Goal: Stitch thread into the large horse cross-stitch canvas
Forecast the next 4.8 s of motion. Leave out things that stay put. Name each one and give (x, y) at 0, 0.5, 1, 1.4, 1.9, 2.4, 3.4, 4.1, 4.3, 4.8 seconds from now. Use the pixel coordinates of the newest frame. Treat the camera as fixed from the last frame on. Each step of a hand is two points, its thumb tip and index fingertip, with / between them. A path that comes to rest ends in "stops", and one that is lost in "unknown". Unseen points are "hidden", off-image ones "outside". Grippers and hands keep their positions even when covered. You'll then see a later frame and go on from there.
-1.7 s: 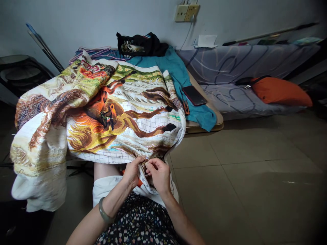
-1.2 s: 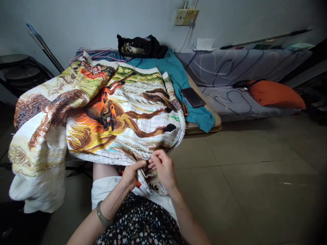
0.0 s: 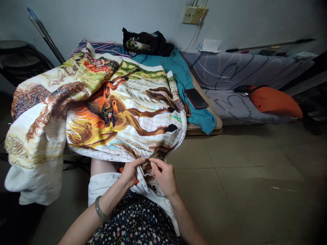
needle with cream thread: (149, 160) (148, 161) (146, 162) (146, 161) (151, 155) (206, 161) (147, 159) (146, 161) (145, 161) (148, 155)
right hand: (152, 162)/(148, 160) (149, 161)/(147, 162) (147, 162)/(147, 165) (148, 161)/(146, 164) (157, 152)/(156, 154) (208, 159)/(209, 165) (148, 161)/(146, 161) (147, 162)/(145, 164) (147, 161)/(145, 163) (150, 153)/(149, 153)

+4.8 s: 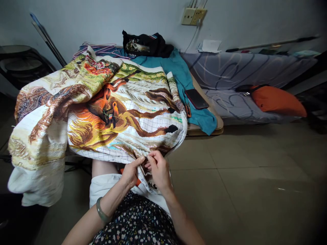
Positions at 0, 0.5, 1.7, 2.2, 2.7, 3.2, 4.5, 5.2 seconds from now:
needle with cream thread: (149, 156) (213, 156) (147, 162) (145, 162) (148, 156) (221, 159) (146, 162) (145, 162)
right hand: (151, 154)/(150, 155) (228, 161)/(231, 170) (148, 163)/(147, 164) (147, 162)/(145, 165) (150, 155)/(149, 156) (238, 165)/(238, 173) (146, 163)/(146, 165) (146, 163)/(145, 165)

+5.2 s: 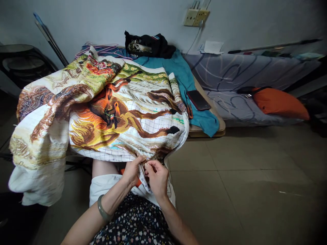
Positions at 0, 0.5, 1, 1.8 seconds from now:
needle with cream thread: (146, 163) (149, 156) (204, 156) (149, 161)
right hand: (147, 163)/(146, 166) (151, 154)/(150, 156) (244, 165)/(243, 174) (153, 162)/(148, 161)

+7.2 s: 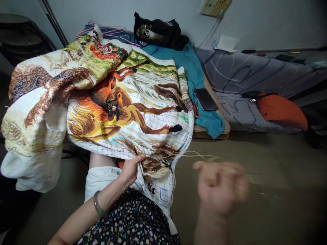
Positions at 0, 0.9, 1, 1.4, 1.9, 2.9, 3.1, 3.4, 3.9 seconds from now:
needle with cream thread: (199, 156) (149, 157) (148, 157) (146, 160) (146, 159) (149, 159) stops
left hand: (146, 156)/(143, 148) (146, 156)/(147, 157) (147, 155)/(146, 157) (147, 153)/(146, 154) (147, 153)/(145, 155) (146, 153)/(144, 149) (146, 154)/(145, 150) (147, 157)/(146, 153) (147, 156)/(146, 154)
right hand: (232, 170)/(223, 171) (151, 160)/(147, 158) (150, 160)/(147, 159) (148, 161)/(147, 163) (147, 160)/(146, 162) unknown

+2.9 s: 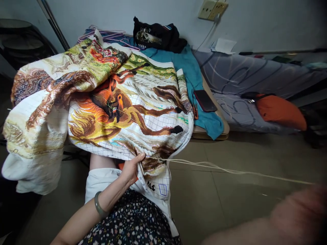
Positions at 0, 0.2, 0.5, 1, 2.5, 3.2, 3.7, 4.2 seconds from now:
needle with cream thread: (149, 160) (150, 160) (151, 160) (149, 159) (146, 160) (152, 159) (156, 159) (149, 159)

